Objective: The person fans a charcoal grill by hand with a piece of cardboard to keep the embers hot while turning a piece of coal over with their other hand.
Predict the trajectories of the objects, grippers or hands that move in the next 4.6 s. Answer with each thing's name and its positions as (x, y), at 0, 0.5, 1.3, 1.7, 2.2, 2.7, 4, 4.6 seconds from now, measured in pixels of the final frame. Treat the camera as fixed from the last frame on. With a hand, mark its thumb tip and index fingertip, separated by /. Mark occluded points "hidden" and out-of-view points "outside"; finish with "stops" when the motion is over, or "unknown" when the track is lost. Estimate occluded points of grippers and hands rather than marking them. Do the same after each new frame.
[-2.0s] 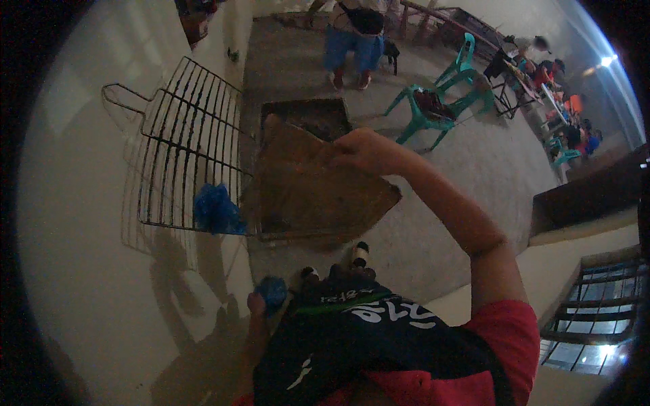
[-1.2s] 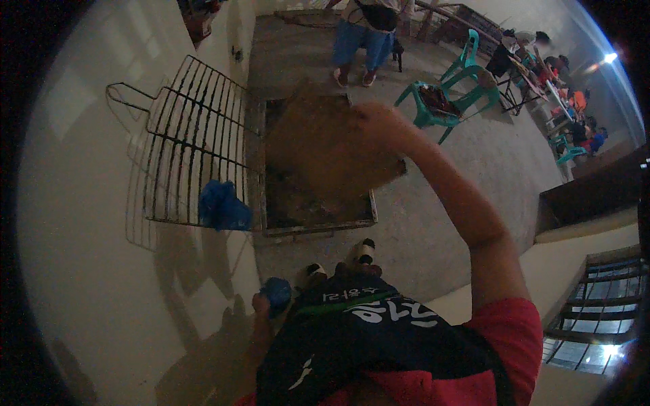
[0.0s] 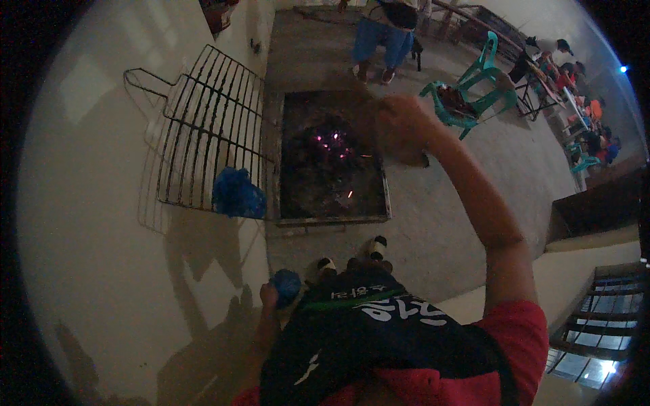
brown cardboard piece: (374, 127) (340, 174) (358, 150) (374, 119) (373, 124) (327, 182) (347, 120) (321, 155)
right hand: (373, 122)/(378, 115) (358, 133)/(354, 126) (373, 123)/(372, 117) (378, 113)/(381, 109) (361, 121)/(362, 116) (346, 136)/(344, 131) (354, 109)/(359, 104) (342, 133)/(341, 125)

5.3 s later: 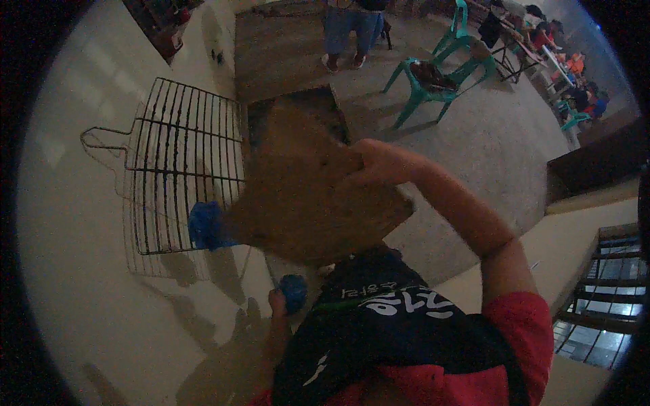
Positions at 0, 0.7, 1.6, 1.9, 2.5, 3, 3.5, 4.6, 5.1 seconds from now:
brown cardboard piece: (313, 191) (396, 55) (372, 72) (379, 155) (390, 154) (422, 191) (392, 177) (361, 100) (362, 68)
small blue plastic bag: (292, 292) (348, 306) (363, 281) (392, 281) (433, 269) (427, 262) (428, 264) (417, 262) (418, 267)
left hand: (282, 286)/(279, 289) (340, 310)/(338, 314) (348, 285)/(347, 284) (391, 288)/(390, 290) (440, 275)/(434, 278) (424, 271)/(422, 275) stops
right hand: (356, 158)/(352, 149) (405, 88)/(397, 80) (383, 64)/(377, 64) (380, 119)/(365, 122) (389, 127)/(376, 129) (404, 157)/(393, 164) (392, 150)/(382, 152) (378, 112)/(369, 112) (365, 73)/(359, 74)

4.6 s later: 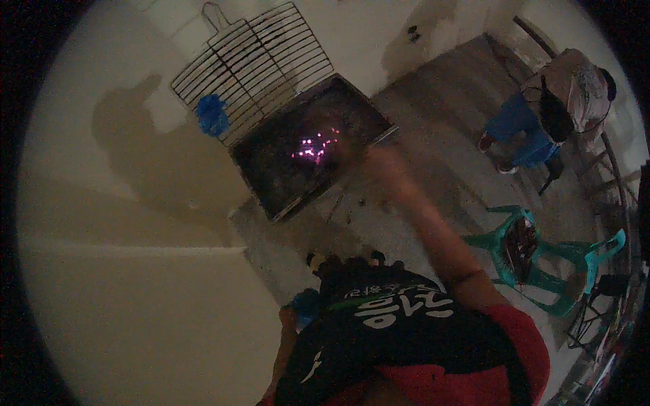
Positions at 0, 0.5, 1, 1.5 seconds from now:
brown cardboard piece: (364, 150) (417, 133) (453, 120) (412, 109)
right hand: (362, 173)/(361, 166) (411, 139)/(409, 136) (439, 130)/(443, 123) (420, 113)/(421, 107)

